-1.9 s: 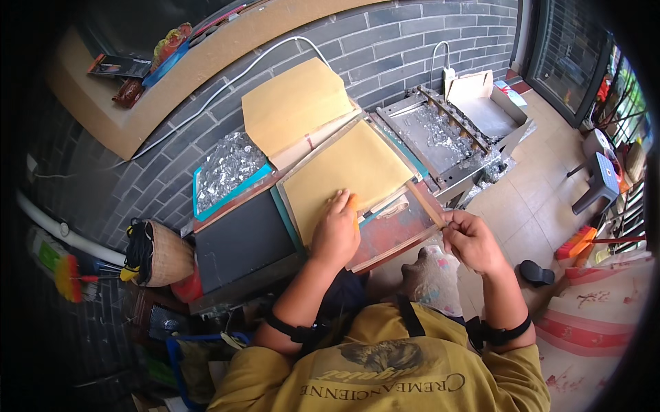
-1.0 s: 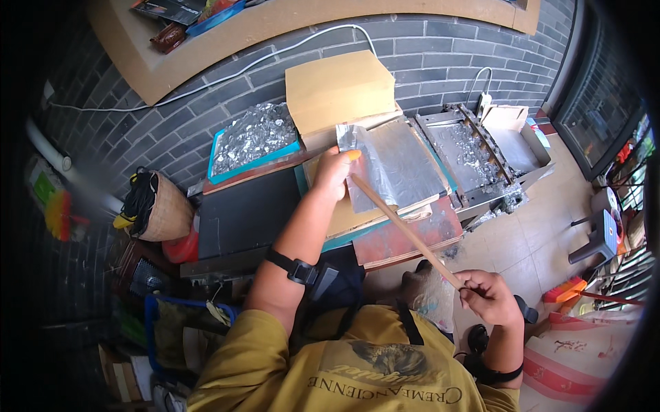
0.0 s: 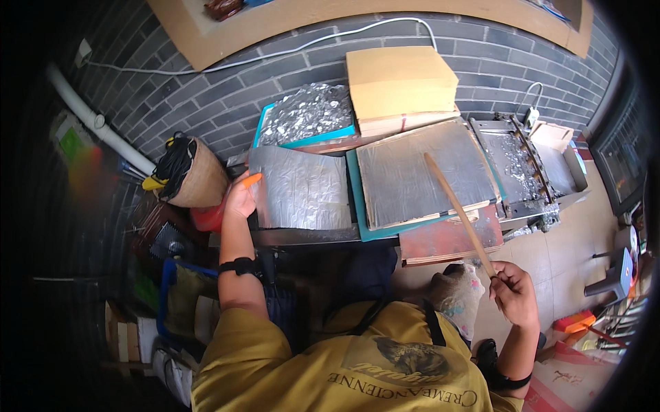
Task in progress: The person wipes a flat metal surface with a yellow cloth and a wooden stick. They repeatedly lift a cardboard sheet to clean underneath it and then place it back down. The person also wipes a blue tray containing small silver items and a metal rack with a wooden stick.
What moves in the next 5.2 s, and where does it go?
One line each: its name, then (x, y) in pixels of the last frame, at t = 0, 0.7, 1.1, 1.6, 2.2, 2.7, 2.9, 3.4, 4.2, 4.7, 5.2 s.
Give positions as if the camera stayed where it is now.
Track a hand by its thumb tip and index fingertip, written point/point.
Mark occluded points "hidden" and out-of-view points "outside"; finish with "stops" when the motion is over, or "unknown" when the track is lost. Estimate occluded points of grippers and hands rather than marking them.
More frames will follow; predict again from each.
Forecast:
long wooden stick: (460, 214) (445, 207) (433, 209) (420, 211) (431, 211) (437, 211) (433, 211) (432, 211) (431, 213) (391, 213) (390, 214)
yellow paper sheet with silver foil face: (302, 190) (283, 193) (284, 196) (279, 192) stops
small silver foil scrap: hidden hidden hidden hidden hidden (321, 130) (334, 167) (294, 202) (328, 196) stops
left hand: (256, 175)/(260, 168) (259, 187)/(261, 183) (251, 180)/(244, 176) (322, 152)/(316, 146) (354, 142)/(351, 140) (338, 151)/(332, 144) (326, 171)/(322, 163) (281, 198)/(279, 188) (327, 187)/(317, 177) (327, 194)/(314, 183) (332, 194)/(312, 179)
right hand: (495, 282)/(486, 269) (486, 272)/(477, 260) unknown

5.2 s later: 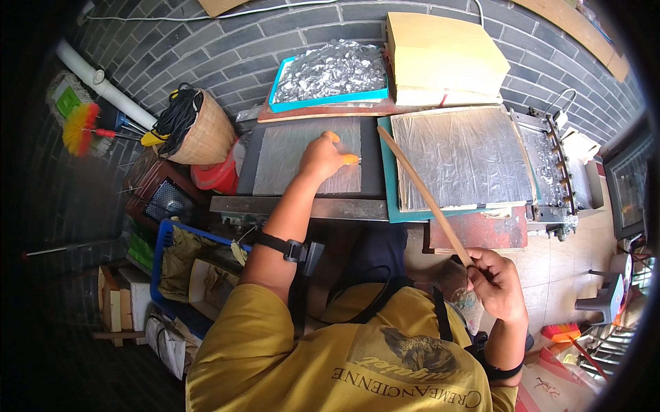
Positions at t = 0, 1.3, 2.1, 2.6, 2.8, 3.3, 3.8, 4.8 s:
long wooden stick: (426, 196) (407, 205) (404, 222) (401, 208) (411, 191) (363, 201) (526, 182) (517, 236)
left hand: (354, 161)/(333, 142) (350, 160)/(329, 143) (336, 157)/(318, 143) (341, 143)/(327, 134) (341, 139)/(329, 129) (309, 131)/(299, 123) (386, 154)/(376, 137) (482, 194)/(485, 166)
right hand: (471, 272)/(463, 255) (463, 263)/(453, 248) (468, 275)/(454, 259) (460, 269)/(449, 249) (460, 260)/(450, 240) (418, 253)/(410, 234) (522, 267)/(521, 259) (513, 314)/(517, 300)

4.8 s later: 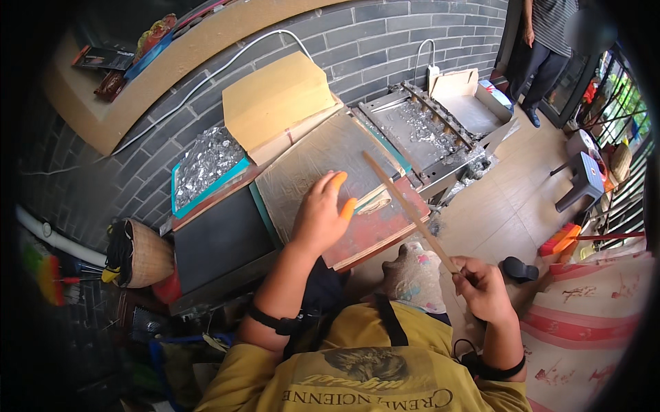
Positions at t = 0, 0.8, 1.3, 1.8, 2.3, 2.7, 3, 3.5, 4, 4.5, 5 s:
long wooden stick: (410, 211) (443, 222) (437, 221) (424, 211) (390, 185) (402, 193) (406, 195) (404, 201) (407, 200) (411, 201) (379, 174)
silver foil sheet: (325, 173) (319, 174) (319, 177) (341, 170) (324, 172) (329, 176) (329, 176) (329, 176) (329, 176) hidden hidden
yellow paper sheet: (277, 101) (277, 101) (277, 101) (277, 101) (277, 101) (277, 101) (282, 92) (288, 88) (320, 163) (330, 172) (318, 178)
left hand: (350, 199)/(340, 174) (382, 197)/(368, 169) (369, 162)/(347, 131) (333, 146)/(305, 120) (354, 156)/(331, 126) (306, 121)/(300, 107) (271, 107)/(265, 92) (265, 112)/(265, 102) (317, 200)/(318, 184) (327, 214)/(329, 195) (335, 138)/(337, 138)
right hand: (455, 279)/(450, 264) (502, 288)/(494, 276) (495, 283)/(486, 272) (482, 272)/(473, 261) (421, 222)/(412, 217) (413, 209)/(405, 201) (417, 213)/(409, 206) (420, 222)/(409, 212) (424, 224)/(416, 216) (427, 225)/(420, 215) (426, 235)/(418, 225)

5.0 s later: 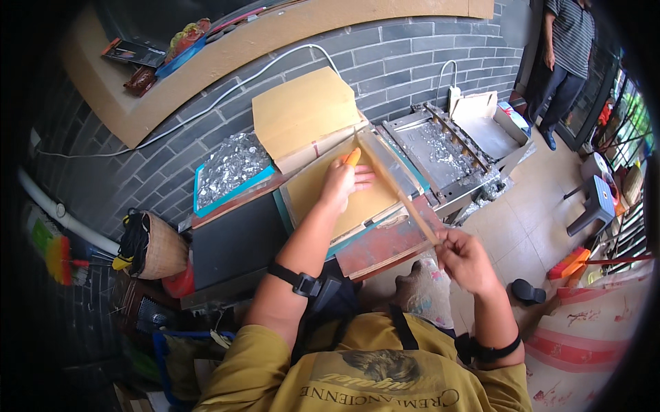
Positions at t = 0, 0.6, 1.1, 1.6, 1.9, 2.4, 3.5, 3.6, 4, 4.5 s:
long wooden stick: (398, 191) (413, 216) (382, 227) (346, 243) (342, 240) (340, 232) (334, 233) (333, 236) (325, 232) (338, 207)
silver foil sheet: hidden (316, 193) (277, 210) (276, 212) (273, 211) (273, 211) (257, 227) (258, 224) (257, 225) (263, 216)
yellow paper sheet: (338, 191) (324, 230) (313, 246) (311, 249) (312, 248) (312, 248) hidden hidden hidden hidden
left hand: (357, 153)/(359, 154) (288, 176)/(291, 168) (237, 209)/(240, 196) (235, 209)/(239, 197) (234, 208)/(238, 197) (234, 206)/(238, 197) (209, 228)/(208, 218) (212, 226)/(210, 215) (211, 226)/(209, 213) (220, 215)/(216, 206)
right hand: (438, 250)/(431, 240) (467, 274)/(457, 264) (434, 275)/(426, 265) (386, 298)/(379, 284) (382, 292)/(373, 282) (380, 283)/(368, 272) (379, 283)/(369, 274) (378, 286)/(369, 277) (365, 279)/(358, 274) (376, 263)/(367, 254)

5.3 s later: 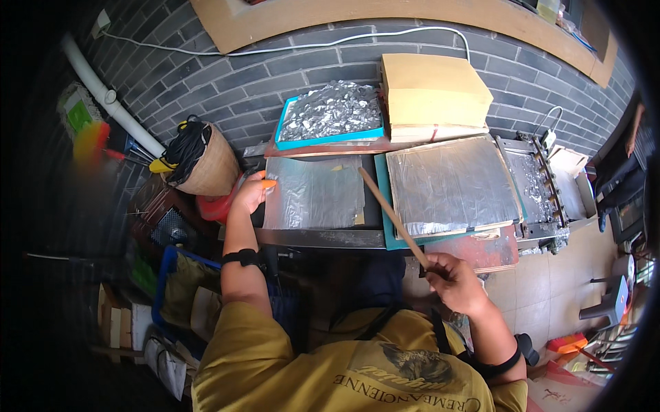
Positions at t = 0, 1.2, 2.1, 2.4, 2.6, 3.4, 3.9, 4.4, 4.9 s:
long wooden stick: (394, 217) (388, 208) (398, 262) (394, 257) (396, 255) (396, 251) (395, 250) (412, 240) (406, 261)
left hand: (273, 181)/(277, 173) (269, 179)/(265, 171) (341, 208)/(346, 191) (342, 208)/(348, 193) (344, 209)/(349, 194) (345, 210)/(349, 193) (346, 210)/(349, 193) (346, 210)/(351, 190) (344, 206)/(346, 190)
right hand: (429, 276)/(425, 261) (436, 261)/(427, 249) (447, 316)/(437, 295) (443, 310)/(433, 292) (443, 309)/(434, 291) (444, 306)/(436, 288) (443, 305)/(434, 288) (455, 302)/(447, 282) (451, 316)/(445, 295)

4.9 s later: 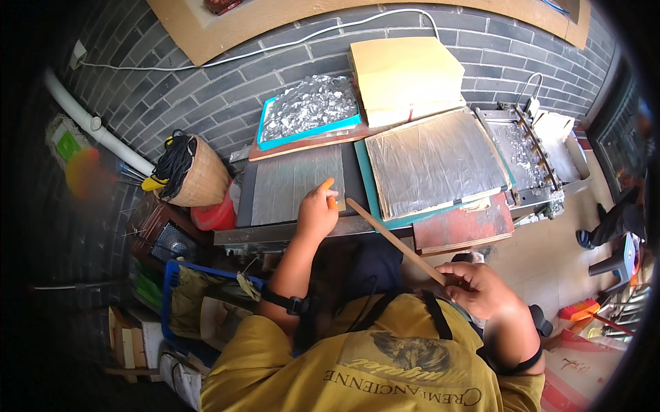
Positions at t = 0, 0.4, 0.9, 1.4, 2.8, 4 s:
long wooden stick: (396, 241) (391, 241) (389, 238) (387, 236) (388, 235) (417, 205)
left hand: (330, 196)/(331, 180) (331, 201)/(333, 185) (332, 202)/(333, 185) (332, 202)/(333, 185) (335, 204)/(335, 182) (347, 188)/(351, 182)
right hand: (450, 291)/(440, 272) (442, 288)/(432, 268) (442, 284)/(428, 266) (441, 283)/(428, 264) (442, 281)/(429, 263) (469, 267)/(463, 251)

